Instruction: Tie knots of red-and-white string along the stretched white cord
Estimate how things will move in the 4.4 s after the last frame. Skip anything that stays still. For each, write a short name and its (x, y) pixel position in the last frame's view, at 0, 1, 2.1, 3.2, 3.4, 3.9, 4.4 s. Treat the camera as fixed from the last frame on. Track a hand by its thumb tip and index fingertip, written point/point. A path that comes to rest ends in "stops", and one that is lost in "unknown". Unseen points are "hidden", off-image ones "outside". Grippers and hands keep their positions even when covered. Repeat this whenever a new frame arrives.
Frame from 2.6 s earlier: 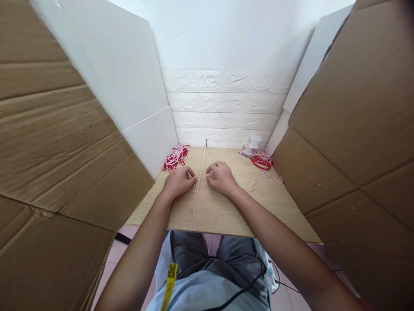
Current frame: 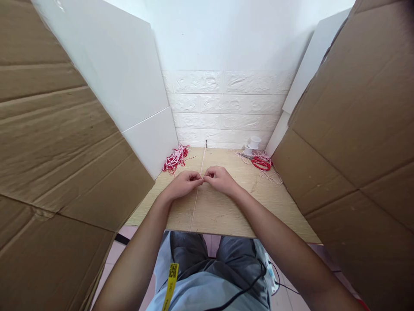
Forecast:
right hand: (205, 178)/(206, 182) (210, 175)/(218, 181) (210, 178)/(208, 176) (208, 178)/(208, 179) (208, 173)/(208, 173) (208, 170)/(207, 166) (207, 201)/(204, 198)

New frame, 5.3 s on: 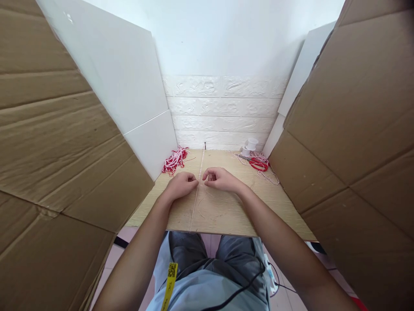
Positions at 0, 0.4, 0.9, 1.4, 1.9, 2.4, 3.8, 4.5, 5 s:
left hand: (196, 182)/(192, 188) (195, 181)/(192, 186) (197, 184)/(195, 187) (197, 184)/(195, 187) (200, 187)/(198, 189) (197, 186)/(196, 186) (193, 176)/(193, 179) (193, 173)/(189, 179) (187, 171)/(183, 168)
right hand: (207, 184)/(204, 181) (211, 193)/(200, 187) (207, 194)/(203, 191) (204, 190)/(205, 190) (202, 187)/(203, 186) (203, 187)/(203, 187) (209, 187)/(201, 181) (215, 186)/(211, 186) (204, 185)/(204, 184)

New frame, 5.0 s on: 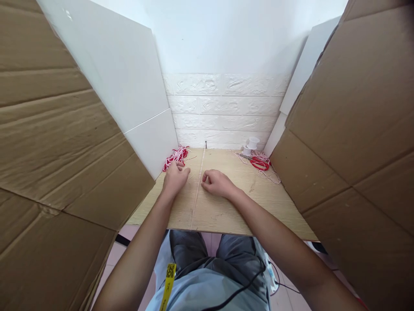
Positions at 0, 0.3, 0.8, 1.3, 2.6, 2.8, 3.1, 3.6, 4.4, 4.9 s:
left hand: (188, 170)/(183, 167) (193, 175)/(194, 173) (196, 179)/(196, 181) (194, 182)/(195, 185) (193, 180)/(191, 184) (193, 180)/(191, 184) (193, 180)/(191, 184) (193, 174)/(189, 184) (196, 178)/(192, 186) (199, 178)/(194, 186)

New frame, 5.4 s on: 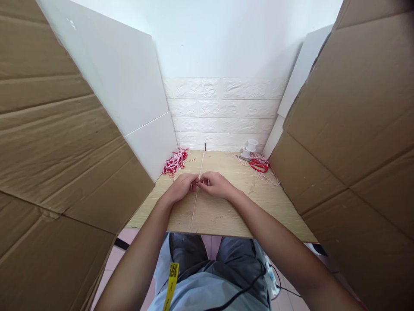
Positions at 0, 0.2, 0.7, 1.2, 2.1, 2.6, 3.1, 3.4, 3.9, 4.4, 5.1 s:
left hand: (196, 176)/(196, 189) (198, 172)/(198, 186) (202, 174)/(206, 177) (203, 183)/(200, 186) (202, 188)/(199, 192) (200, 191)/(201, 193) (200, 189)/(201, 191) (197, 183)/(200, 184) (193, 185)/(197, 185) (194, 188)/(197, 189) (197, 189)/(198, 190)
right hand: (199, 185)/(200, 187) (200, 185)/(201, 188) (202, 187)/(202, 189) (207, 186)/(211, 189) (211, 182)/(212, 183) (211, 184)/(212, 184) (209, 180)/(207, 176) (205, 196)/(203, 193) (212, 191)/(204, 188) (211, 196)/(205, 193) (206, 192)/(204, 193)

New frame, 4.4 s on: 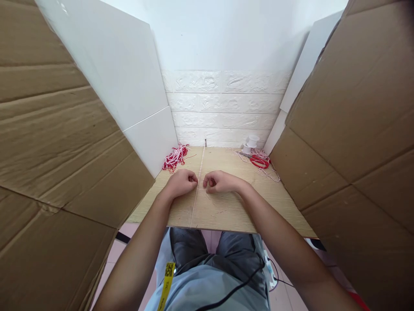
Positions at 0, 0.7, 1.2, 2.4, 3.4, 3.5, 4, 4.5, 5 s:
left hand: (194, 184)/(197, 185) (197, 185)/(198, 186) (198, 187)/(199, 188) (193, 173)/(192, 174) (195, 173)/(189, 178) (193, 171)/(188, 177) (191, 168)/(186, 175) (186, 162)/(184, 169) (190, 161)/(189, 169)
right hand: (211, 192)/(205, 189) (206, 188)/(204, 189) stops

